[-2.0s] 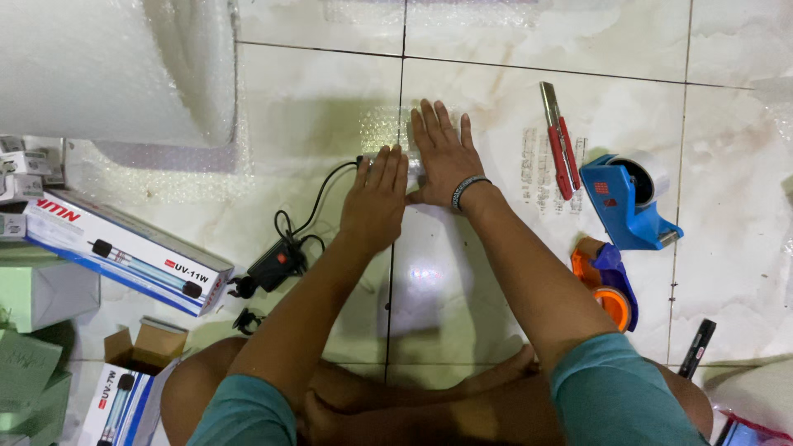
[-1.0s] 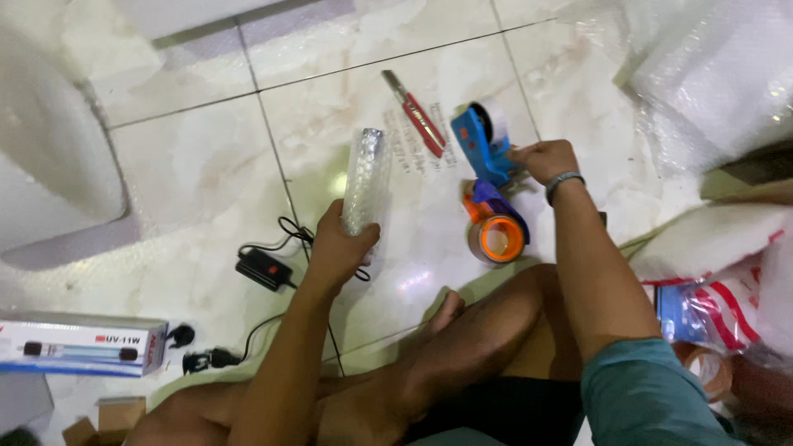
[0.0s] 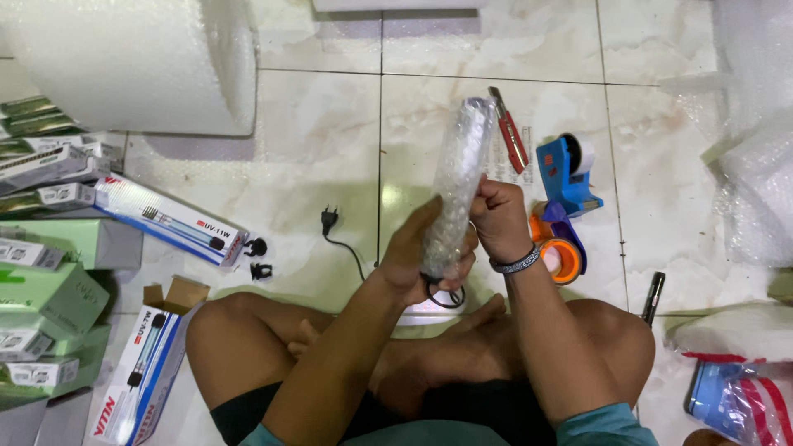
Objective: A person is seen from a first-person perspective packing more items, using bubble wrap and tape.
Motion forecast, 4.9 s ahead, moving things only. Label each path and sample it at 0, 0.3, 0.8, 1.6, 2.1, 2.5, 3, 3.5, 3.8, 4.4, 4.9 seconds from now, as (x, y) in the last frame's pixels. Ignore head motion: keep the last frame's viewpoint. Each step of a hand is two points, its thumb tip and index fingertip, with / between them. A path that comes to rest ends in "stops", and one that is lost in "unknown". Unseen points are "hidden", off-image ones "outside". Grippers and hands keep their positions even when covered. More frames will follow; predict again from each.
bubble-wrapped UV lamp with black cord: (457, 186) (460, 194) (483, 217) (533, 270) (525, 229) (457, 248) (549, 256) (435, 272) (425, 260) (421, 283) (427, 286)
white and blue UV-7W box: (143, 369) (143, 369) (143, 369) (80, 410) (115, 327) (398, 289) (399, 298) (403, 304) (397, 302) (402, 315) (406, 312)
left hand: (441, 203)/(474, 230) (437, 206)/(440, 181) (382, 279)/(361, 222) (210, 313)/(176, 293) (265, 318)/(250, 228) (429, 302)/(416, 243) (471, 328)/(462, 252) (447, 299)/(441, 257) (437, 287)/(426, 254) (437, 304)/(418, 269) (444, 304)/(429, 263)
right hand: (464, 194)/(462, 211) (453, 178)/(418, 168) (448, 255)/(450, 210) (501, 258)/(494, 258) (489, 279)/(501, 231) (491, 282)/(479, 249) (485, 275)/(487, 259) (441, 277)/(487, 282) (456, 272)/(453, 278) (439, 280)/(437, 270) (452, 294)/(454, 283)

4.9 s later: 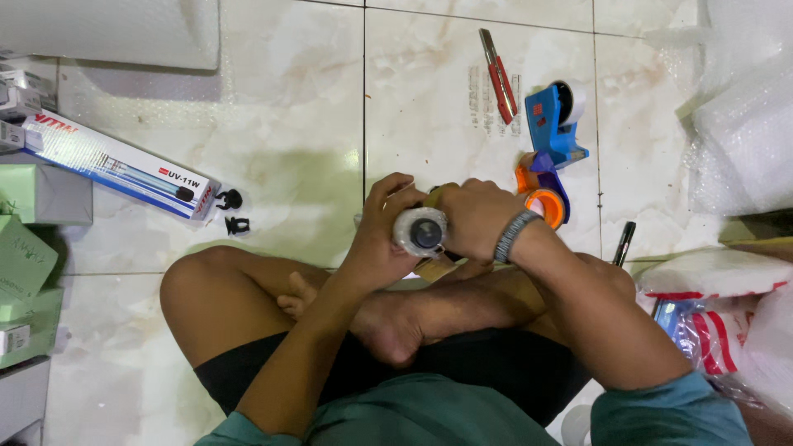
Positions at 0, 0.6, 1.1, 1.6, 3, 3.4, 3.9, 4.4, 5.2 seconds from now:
bubble-wrapped UV lamp with black cord: (421, 232) (385, 202) (396, 192) (406, 191) (372, 207) (395, 249) (373, 244) (382, 235) (381, 232)
white and blue UV-7W box: (419, 248) (403, 233) (420, 209) (422, 215) (396, 216) (398, 251) (397, 235) (402, 228) (400, 223)
left hand: (440, 249)/(425, 206) (410, 226)/(401, 199) (421, 207)/(405, 190) (406, 234)/(407, 190) (398, 238)/(387, 188) (424, 272)/(406, 234) (405, 263)/(392, 228) (408, 256)/(392, 211) (402, 285)/(385, 195)
right hand: (447, 239)/(448, 229) (415, 216)/(410, 193) (509, 196)/(522, 182) (455, 220)/(446, 224) (409, 254)/(404, 247) (420, 192)/(409, 191) (426, 232)/(418, 211) (420, 210)/(434, 193) (400, 231)/(420, 240)

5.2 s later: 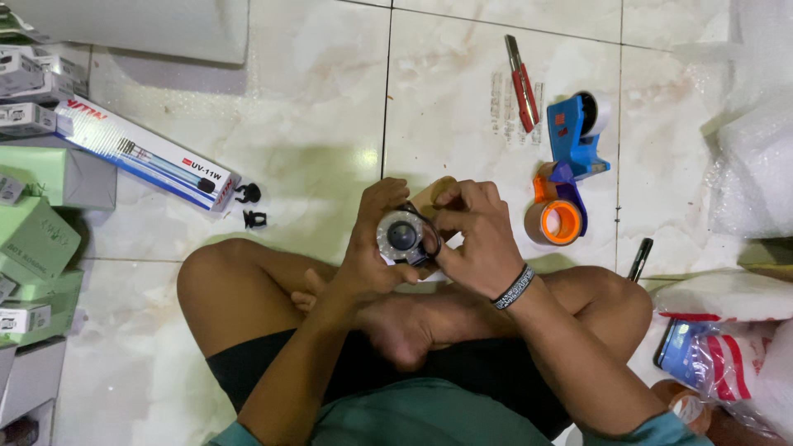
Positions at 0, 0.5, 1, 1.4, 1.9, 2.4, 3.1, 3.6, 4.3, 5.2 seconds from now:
bubble-wrapped UV lamp with black cord: (401, 237) (402, 231) (404, 252) (398, 233) (393, 230) (388, 228) (164, 203) (427, 228) (415, 229) (422, 235)
white and blue UV-7W box: (421, 229) (414, 240) (401, 244) (401, 235) (362, 230) (393, 233) (186, 189) (440, 221) (434, 231) (414, 238)
black suction cup clip: (248, 193) (248, 193) (248, 193) (248, 193) (248, 193) (248, 193) (377, 209) (494, 223) hidden hidden
black suction cup clip: (254, 219) (254, 219) (254, 219) (254, 219) (254, 219) (254, 219) (385, 223) (503, 227) hidden hidden
left hand: (421, 292)/(408, 200) (406, 234)/(419, 211) (417, 278)/(379, 190) (411, 267)/(377, 183) (495, 283)/(481, 183) (406, 320)/(353, 165) (253, 231)/(142, 196) (453, 265)/(410, 205) (418, 277)/(426, 268) (431, 285)/(443, 278)
right hand: (420, 237)/(439, 246) (428, 245)/(444, 253) (431, 270)/(445, 271) (443, 239)/(449, 239) (411, 242)/(410, 220) (426, 248)/(425, 238) (272, 156)/(271, 147) (491, 244)/(488, 238) (464, 295)/(449, 274) (444, 230)/(438, 236)

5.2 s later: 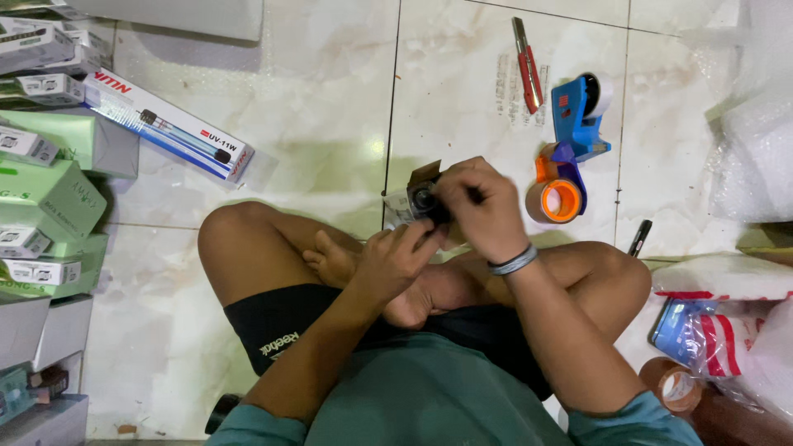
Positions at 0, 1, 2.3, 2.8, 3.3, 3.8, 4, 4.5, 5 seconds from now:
white and blue UV-7W box: (416, 201) (429, 198) (427, 202) (428, 190) (429, 186) stops
left hand: (431, 245)/(443, 239) (416, 242)/(400, 191) (405, 209)/(402, 181) (446, 237)/(396, 184) (440, 231)/(395, 186) (440, 229)/(398, 196) (439, 227)/(403, 201) (445, 225)/(413, 205) (438, 220)/(420, 194)
right hand: (443, 189)/(438, 195) (424, 246)/(427, 244) (421, 213)/(417, 196) (456, 216)/(465, 180) (463, 184)/(474, 155) (458, 214)/(462, 222) (426, 220)/(433, 217) (438, 194)/(444, 195) (462, 193)/(459, 152)

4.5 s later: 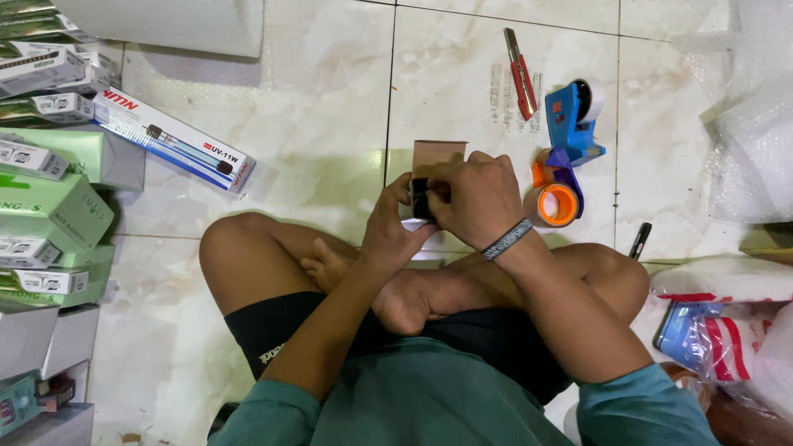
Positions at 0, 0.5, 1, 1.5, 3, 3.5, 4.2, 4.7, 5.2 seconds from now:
white and blue UV-7W box: (429, 188) (428, 187) (423, 183) (425, 189) (436, 184) (436, 184) (397, 156) (397, 170) (400, 171)
left hand: (440, 229)/(408, 211) (433, 224)/(414, 199) (433, 217)/(399, 189) (417, 214)/(420, 192) (373, 152)/(382, 135) (384, 177)/(397, 153) (379, 233)/(382, 218) (386, 217)/(385, 220) (380, 215)/(380, 216)
right hand: (431, 199)/(437, 199) (455, 197)/(452, 158) (434, 205)/(428, 192) (424, 212)/(419, 203) (405, 143)/(397, 115) (403, 116)/(407, 79) (398, 189)/(379, 143) (410, 198)/(390, 154) (415, 198)/(397, 152)

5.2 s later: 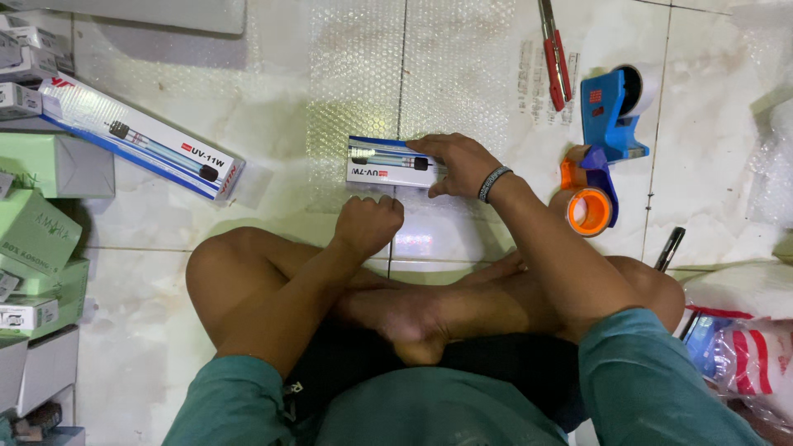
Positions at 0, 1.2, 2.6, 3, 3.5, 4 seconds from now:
white and blue UV-7W box: (409, 165) (420, 129) (411, 129) (430, 78) (422, 141) (417, 186)
left hand: (388, 219)/(387, 220) (412, 156)/(421, 103) (398, 127)/(407, 93) (421, 94)/(421, 35) outside (474, 46)/outside
right hand: (429, 204)/(408, 150) (428, 173)/(431, 91) (431, 99)/(427, 91) (415, 142)/(422, 73) (416, 167)/(417, 103) (387, 178)/(404, 157)

